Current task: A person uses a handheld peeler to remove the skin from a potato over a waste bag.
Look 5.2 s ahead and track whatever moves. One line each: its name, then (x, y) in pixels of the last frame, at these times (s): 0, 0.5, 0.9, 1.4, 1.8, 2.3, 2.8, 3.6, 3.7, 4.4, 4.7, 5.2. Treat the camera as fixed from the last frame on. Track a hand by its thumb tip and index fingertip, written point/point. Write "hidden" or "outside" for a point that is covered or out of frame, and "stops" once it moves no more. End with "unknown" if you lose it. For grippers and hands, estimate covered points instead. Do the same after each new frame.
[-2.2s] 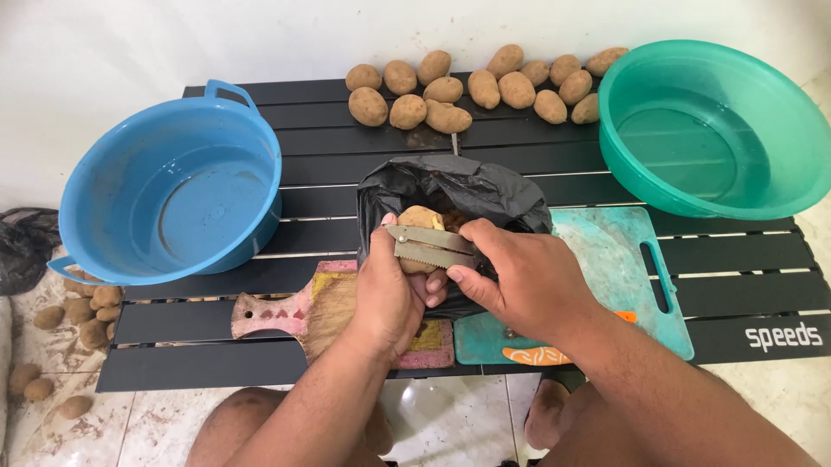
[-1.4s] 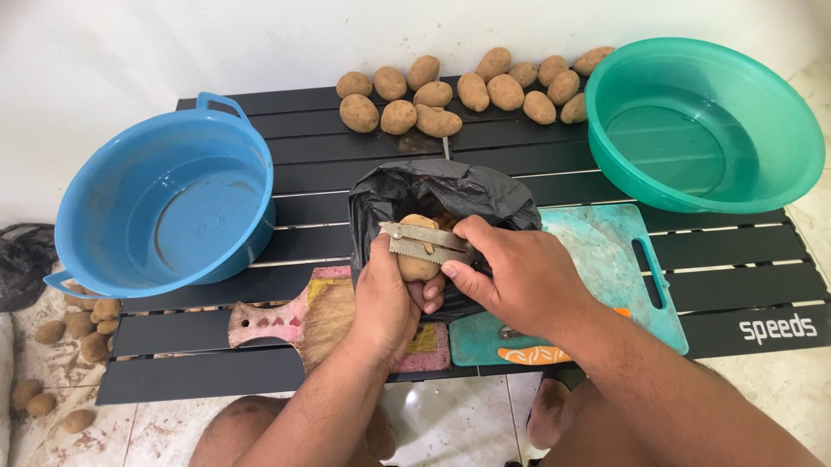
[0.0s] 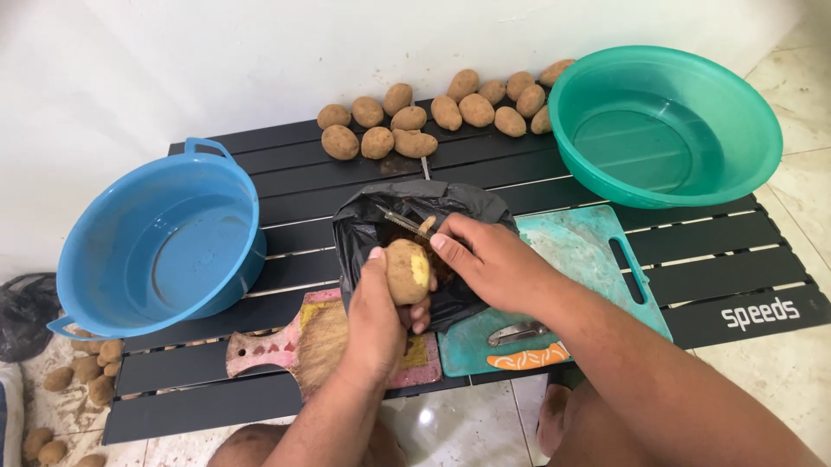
partly peeled potato: (406, 271) (394, 277) (397, 279) (399, 276) (408, 276) (385, 275) (387, 275) (380, 269) (375, 260) (400, 277) (373, 261) (357, 259)
serrated metal peeler with black handle: (423, 232) (424, 257) (427, 256) (422, 250) (424, 237) (426, 255) (425, 255) (422, 262) (422, 272) (425, 252) stops
left hand: (376, 250)/(420, 262) (362, 243)/(410, 258) (369, 254)/(409, 254) (369, 251)/(410, 264) (377, 254)/(421, 267) (354, 244)/(404, 256) (355, 246)/(402, 258) (346, 248)/(395, 241) (343, 248)/(389, 242) (367, 250)/(413, 264) (336, 245)/(395, 259) (320, 244)/(374, 253)
right hand: (439, 232)/(440, 252) (431, 264)/(435, 248) (432, 263)/(436, 248) (427, 257)/(433, 254) (432, 236)/(439, 250) (430, 260)/(434, 249) (427, 263)/(430, 246) (427, 278)/(432, 256) (424, 283)/(427, 257) (427, 271)/(433, 248) (434, 266)/(439, 239) (435, 268)/(438, 235)

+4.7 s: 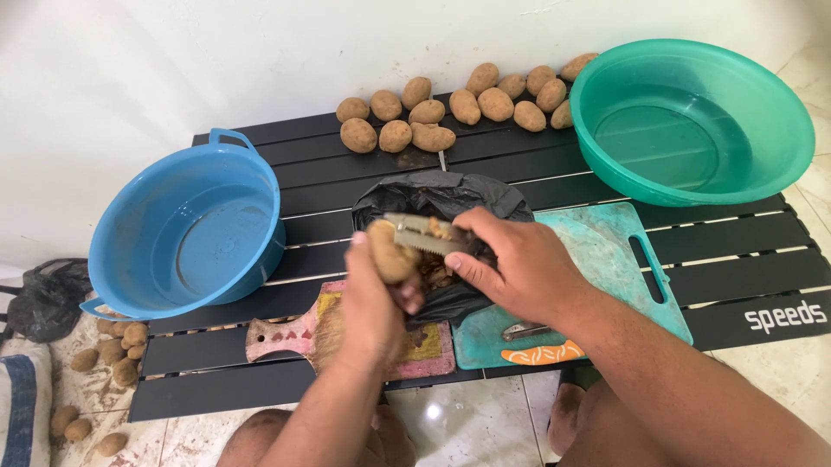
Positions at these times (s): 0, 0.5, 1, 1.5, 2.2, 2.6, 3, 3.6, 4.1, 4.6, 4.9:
partly peeled potato: (391, 252) (375, 249) (409, 258) (386, 249) (403, 249) (407, 256) (413, 265) (422, 272) (408, 264) (402, 252) (385, 249)
serrated metal peeler with black handle: (444, 237) (445, 242) (451, 239) (447, 231) (433, 263) (435, 261) (437, 256) (441, 247) (437, 245) (432, 265) (441, 240)
left hand: (355, 235)/(412, 250) (340, 234)/(392, 245) (377, 245)/(416, 236) (360, 240)/(407, 239) (377, 237)/(419, 241) (382, 239)/(424, 241) (389, 241)/(425, 248) (397, 243)/(431, 263) (380, 233)/(425, 239) (374, 236)/(420, 234) (356, 236)/(395, 231)
right hand: (452, 258)/(458, 232) (452, 261)/(456, 229) (453, 261)/(458, 224) (446, 251)/(451, 217) (432, 278)/(443, 248) (434, 276)/(444, 251) (436, 270)/(449, 250) (439, 253)/(453, 250) (439, 261)/(451, 246) (432, 276)/(441, 253) (441, 263)/(454, 231)

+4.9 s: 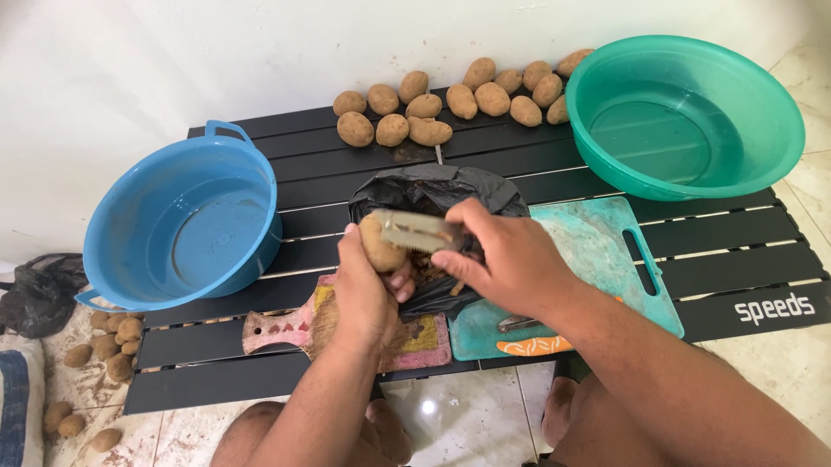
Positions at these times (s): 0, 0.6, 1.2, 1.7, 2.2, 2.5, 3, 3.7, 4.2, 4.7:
partly peeled potato: (382, 243) (381, 245) (403, 250) (409, 253) (414, 257) (422, 262) (423, 262) (405, 257) (403, 245) (430, 264)
serrated metal peeler with black handle: (438, 233) (438, 240) (429, 251) (430, 249) (433, 245) (435, 239) (432, 236) (438, 248) (434, 254) (446, 230)
left hand: (353, 229)/(392, 225) (354, 228)/(397, 229) (372, 226)/(419, 228) (377, 227)/(424, 229) (384, 236)/(425, 232) (397, 243)/(428, 250) (396, 237)/(428, 258) (377, 222)/(426, 231) (376, 232)/(419, 235) (404, 246)/(439, 263)
right hand: (438, 255)/(450, 225) (436, 261)/(438, 223) (428, 265)/(435, 243) (431, 261)/(438, 243) (432, 259)/(440, 244) (436, 251)/(446, 243) (440, 237)/(446, 249) (442, 256)/(448, 246) (436, 269)/(445, 246) (450, 242)/(456, 237)

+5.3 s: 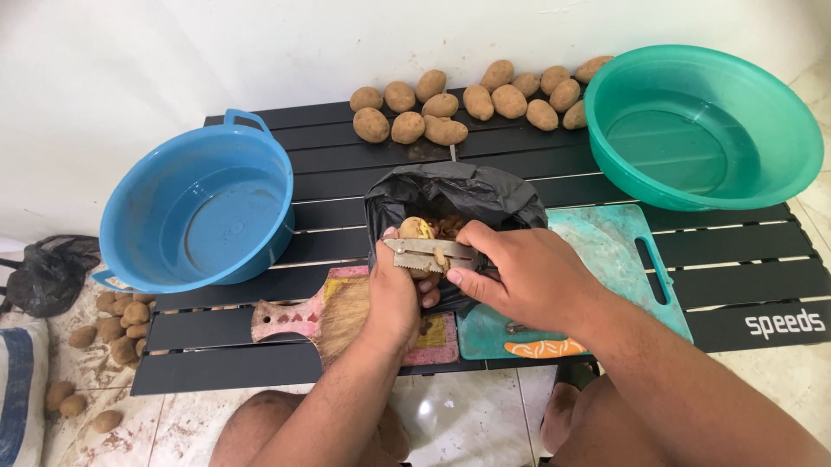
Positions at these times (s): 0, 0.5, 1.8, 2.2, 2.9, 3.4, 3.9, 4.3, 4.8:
partly peeled potato: (417, 241) (425, 256) (434, 255) (422, 258) (441, 260) (423, 259) (437, 260) (425, 257) (425, 259)
serrated metal peeler with black handle: (452, 256) (454, 246) (461, 201) (452, 236) (460, 218) (453, 235) (459, 223) (460, 229) (455, 232)
left hand: (391, 233)/(429, 239) (397, 235)/(428, 250) (411, 239)/(445, 256) (396, 220)/(437, 234) (417, 229)/(455, 250) (398, 221)/(437, 241) (412, 234)/(452, 250) (398, 232)/(438, 250) (397, 224)/(438, 249)
right hand: (454, 269)/(462, 252) (454, 259)/(462, 242) (474, 215)/(470, 219) (461, 249)/(461, 232) (468, 236)/(471, 222) (463, 246)/(464, 236) (469, 240)/(473, 230) (472, 246)/(472, 235) (463, 248)/(468, 239)

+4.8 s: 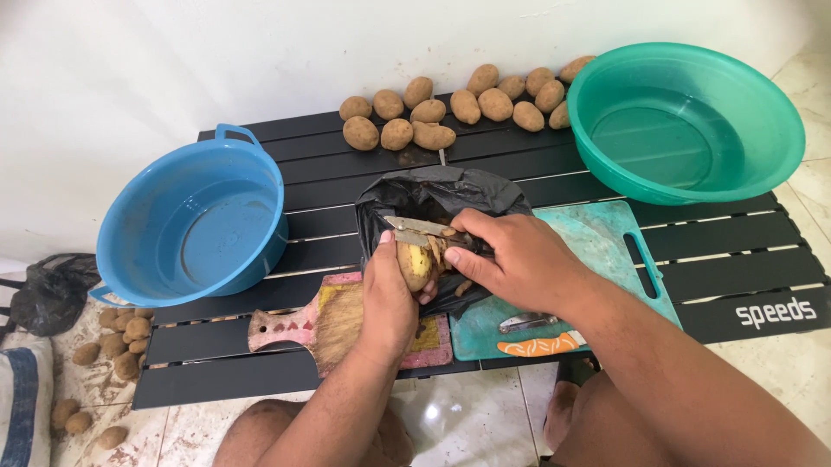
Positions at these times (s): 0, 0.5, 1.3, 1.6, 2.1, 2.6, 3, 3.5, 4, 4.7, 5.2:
partly peeled potato: (414, 262) (416, 255) (394, 246) (388, 239) (395, 244) (392, 239) (394, 241) (397, 240) (395, 235) (387, 240) (397, 235)
serrated metal peeler with black handle: (444, 235) (454, 206) (503, 170) (509, 220) (564, 253) stops
orange-handled peeler: (543, 319) (543, 319) (543, 319) (543, 319) (543, 319) (528, 328) (511, 302) (525, 290) (496, 267) (274, 251) (295, 266)
knife with orange and white patterned handle: (562, 342) (562, 342) (562, 342) (562, 342) (562, 342) (566, 346) (558, 343) (547, 304) (468, 313) stops
left hand: (385, 229)/(427, 252) (387, 231)/(433, 234) (392, 230)/(408, 219) (411, 240)/(401, 216) (369, 222)/(406, 215) (353, 218)/(406, 216) (357, 219)/(408, 215) (360, 217)/(411, 211) (370, 218)/(403, 220) (359, 224)/(401, 218) (370, 229)/(404, 221)
right hand: (450, 250)/(455, 241) (461, 219)/(468, 221) (516, 188)/(515, 172) (522, 227)/(520, 212) (560, 293)/(572, 294) (572, 309)/(582, 305) (578, 314)/(575, 282) (567, 311)/(556, 288) (584, 280)/(579, 252) (445, 240)/(444, 239) (434, 255)/(451, 253)

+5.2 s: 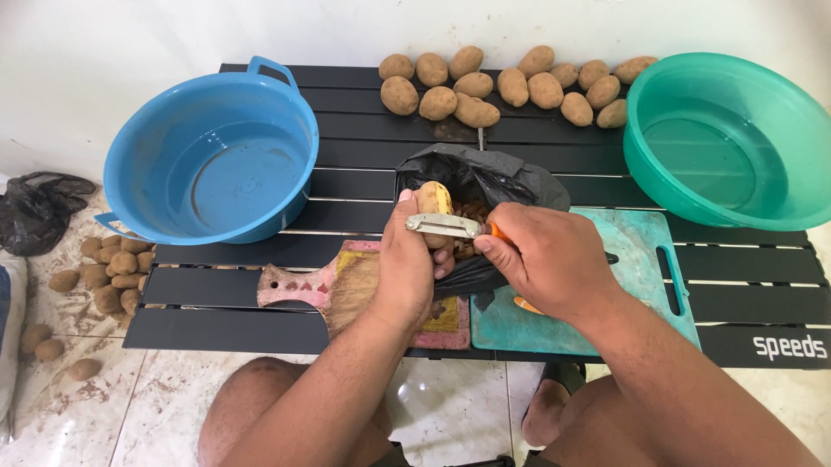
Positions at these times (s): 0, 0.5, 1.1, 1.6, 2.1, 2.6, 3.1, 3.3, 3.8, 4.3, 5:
partly peeled potato: (434, 211) (436, 215) (436, 216) (457, 237) (446, 227) (443, 221) (437, 217) (436, 218) (441, 224) (447, 230) (457, 237)
orange-handled peeler: (479, 230) (480, 229) (481, 227) (498, 213) (514, 187) (519, 193) (489, 236) (488, 236) (491, 230) (495, 226) (504, 219)
left hand: (409, 201)/(443, 197) (409, 202)/(446, 199) (411, 202)/(446, 199) (432, 210)/(466, 226) (421, 205)/(457, 210) (420, 196)/(455, 197) (411, 198)/(453, 214) (409, 199)/(448, 213) (420, 199)/(451, 211) (425, 204)/(454, 216) (435, 209)/(464, 227)
right hand: (481, 239)/(494, 239) (480, 237)/(496, 241) (481, 235)/(498, 241) (495, 217)/(514, 232) (504, 191)/(525, 212) (510, 206)/(521, 204) (481, 243)/(489, 244) (480, 244)/(495, 245) (480, 239)/(502, 243) (489, 230)/(499, 243) (495, 213)/(510, 243)

